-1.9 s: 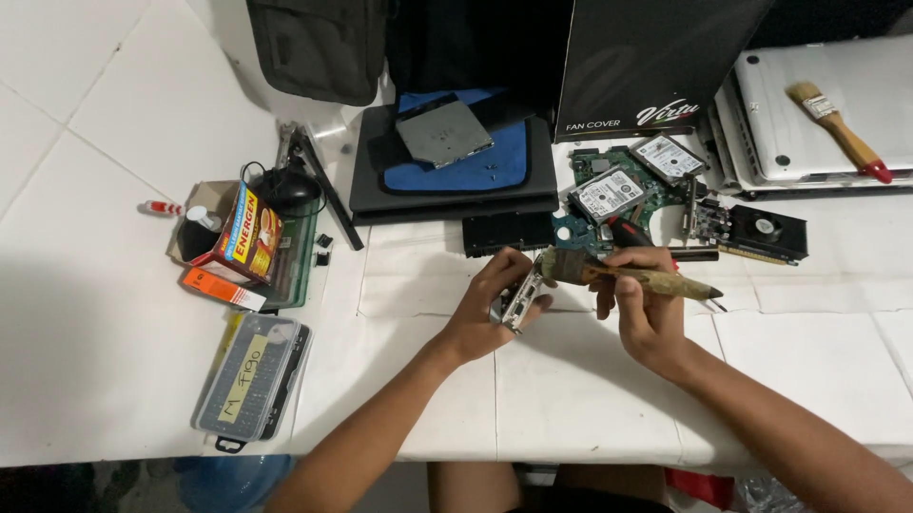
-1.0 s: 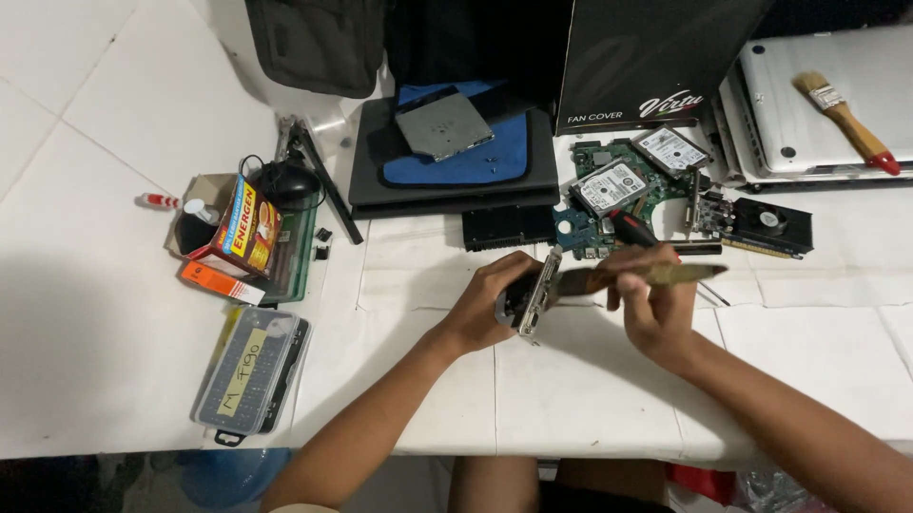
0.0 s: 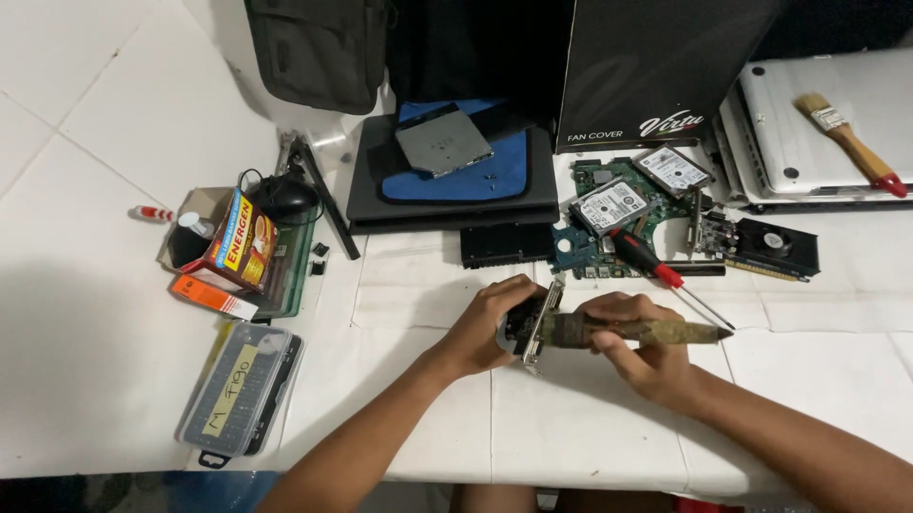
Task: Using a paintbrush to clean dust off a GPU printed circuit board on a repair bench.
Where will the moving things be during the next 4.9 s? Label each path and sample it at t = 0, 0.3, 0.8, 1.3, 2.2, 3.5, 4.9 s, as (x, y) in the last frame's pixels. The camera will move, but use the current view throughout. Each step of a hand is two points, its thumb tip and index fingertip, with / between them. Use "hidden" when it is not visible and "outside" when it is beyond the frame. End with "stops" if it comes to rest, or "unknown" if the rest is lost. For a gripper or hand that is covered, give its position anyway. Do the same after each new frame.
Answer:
worn paintbrush with dark stained handle: (635, 332) (634, 334) (646, 296) (636, 332) (652, 283) (651, 281) (648, 313)
right hand: (600, 321)/(599, 304) (595, 325)/(590, 306) (609, 301)/(603, 284) (603, 331)/(597, 312) (621, 288)/(610, 275) (622, 288)/(611, 278) (611, 316)/(602, 302)

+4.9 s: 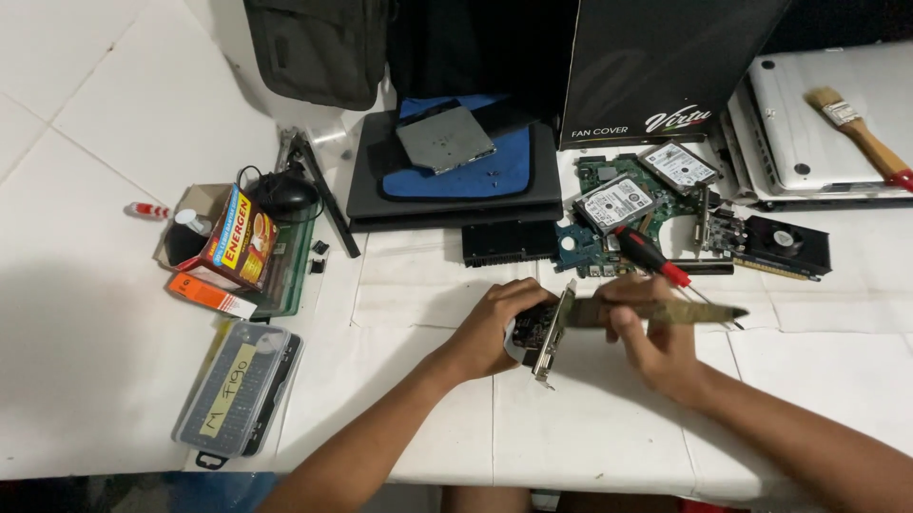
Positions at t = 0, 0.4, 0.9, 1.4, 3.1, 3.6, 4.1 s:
small graphics card with metal bracket: (545, 329) (543, 328) (540, 327) (540, 325) (517, 298) (530, 312) (530, 312)
worn paintbrush with dark stained handle: (653, 312) (645, 340) (657, 290) (643, 340) (595, 272) (607, 295) (606, 294)
left hand: (538, 339)/(562, 311) (536, 339)/(559, 308) (534, 342)/(562, 308) (549, 346)/(557, 307) (549, 305)/(536, 288) (555, 315)/(549, 297) (555, 317)/(546, 297)
right hand: (616, 314)/(607, 300) (609, 330)/(599, 313) (622, 295)/(611, 282) (609, 341)/(602, 328) (620, 423)/(596, 396) unknown

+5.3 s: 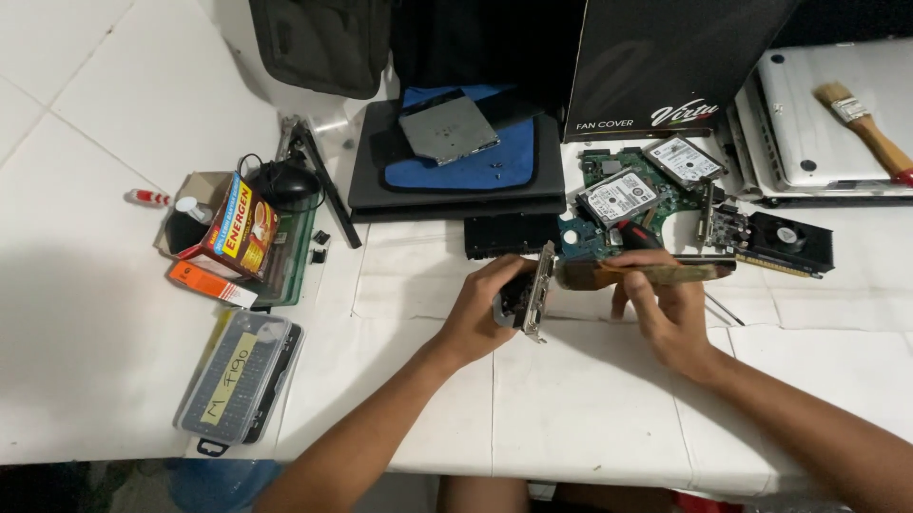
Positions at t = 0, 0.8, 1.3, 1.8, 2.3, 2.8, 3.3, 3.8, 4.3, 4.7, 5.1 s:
small graphics card with metal bracket: (529, 295) (532, 314) (537, 315) stops
worn paintbrush with dark stained handle: (643, 274) (654, 271) (639, 328) (656, 276) (647, 316) (642, 328) (659, 284) (633, 352) (647, 303) (652, 294) (655, 283)
left hand: (538, 305)/(550, 273) (542, 326)/(560, 291) (540, 328)/(559, 296) (537, 325)/(561, 298) (537, 326)/(562, 297) (539, 328)/(560, 296) (539, 329)/(566, 301) (537, 331)/(563, 301) (538, 332)/(561, 299) (537, 329)/(555, 299) (530, 331)/(556, 298)
right hand: (629, 273)/(611, 263) (642, 286)/(619, 267) (617, 325)/(598, 303) (641, 283)/(619, 271) (627, 315)/(606, 302) (627, 321)/(603, 306) (640, 293)/(619, 280) (616, 338)/(598, 329) (629, 308)/(610, 292) (628, 302)/(611, 285) (635, 291)/(617, 278)

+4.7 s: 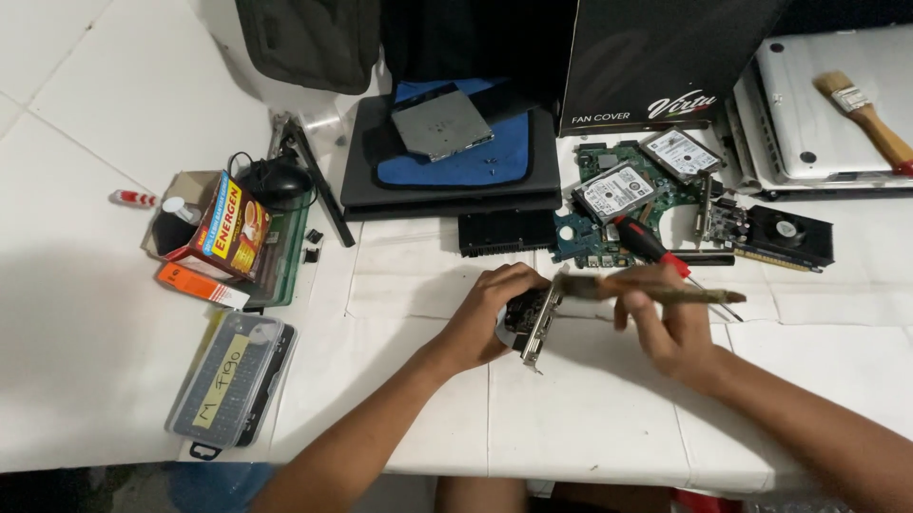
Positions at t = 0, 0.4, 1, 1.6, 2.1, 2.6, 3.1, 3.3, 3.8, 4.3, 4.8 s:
worn paintbrush with dark stained handle: (649, 291) (652, 280) (627, 360) (649, 285) (639, 320) (630, 359) (645, 302) (642, 325) (637, 352) (659, 278) (647, 322)
right hand: (625, 299)/(608, 282) (632, 288)/(614, 275) (610, 355)/(585, 337) (631, 296)/(610, 279) (618, 327)/(598, 312) (613, 350)/(590, 334) (628, 307)/(607, 293) (623, 329)/(602, 315) (619, 339)/(597, 323) (642, 288)/(616, 277) (626, 321)/(605, 308)

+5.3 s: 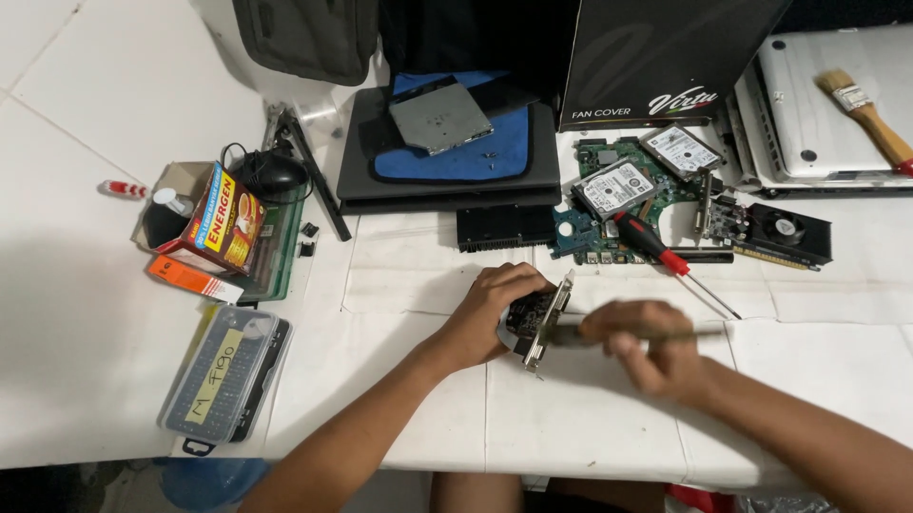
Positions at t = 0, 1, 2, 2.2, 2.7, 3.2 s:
worn paintbrush with dark stained handle: (636, 333) (648, 317) (653, 289) (632, 346) (627, 362) (652, 281)
right hand: (615, 323)/(592, 317) (621, 316)/(604, 305) (628, 296)/(606, 285) (617, 346)/(595, 341) (609, 347)/(584, 334) (633, 286)/(609, 277)

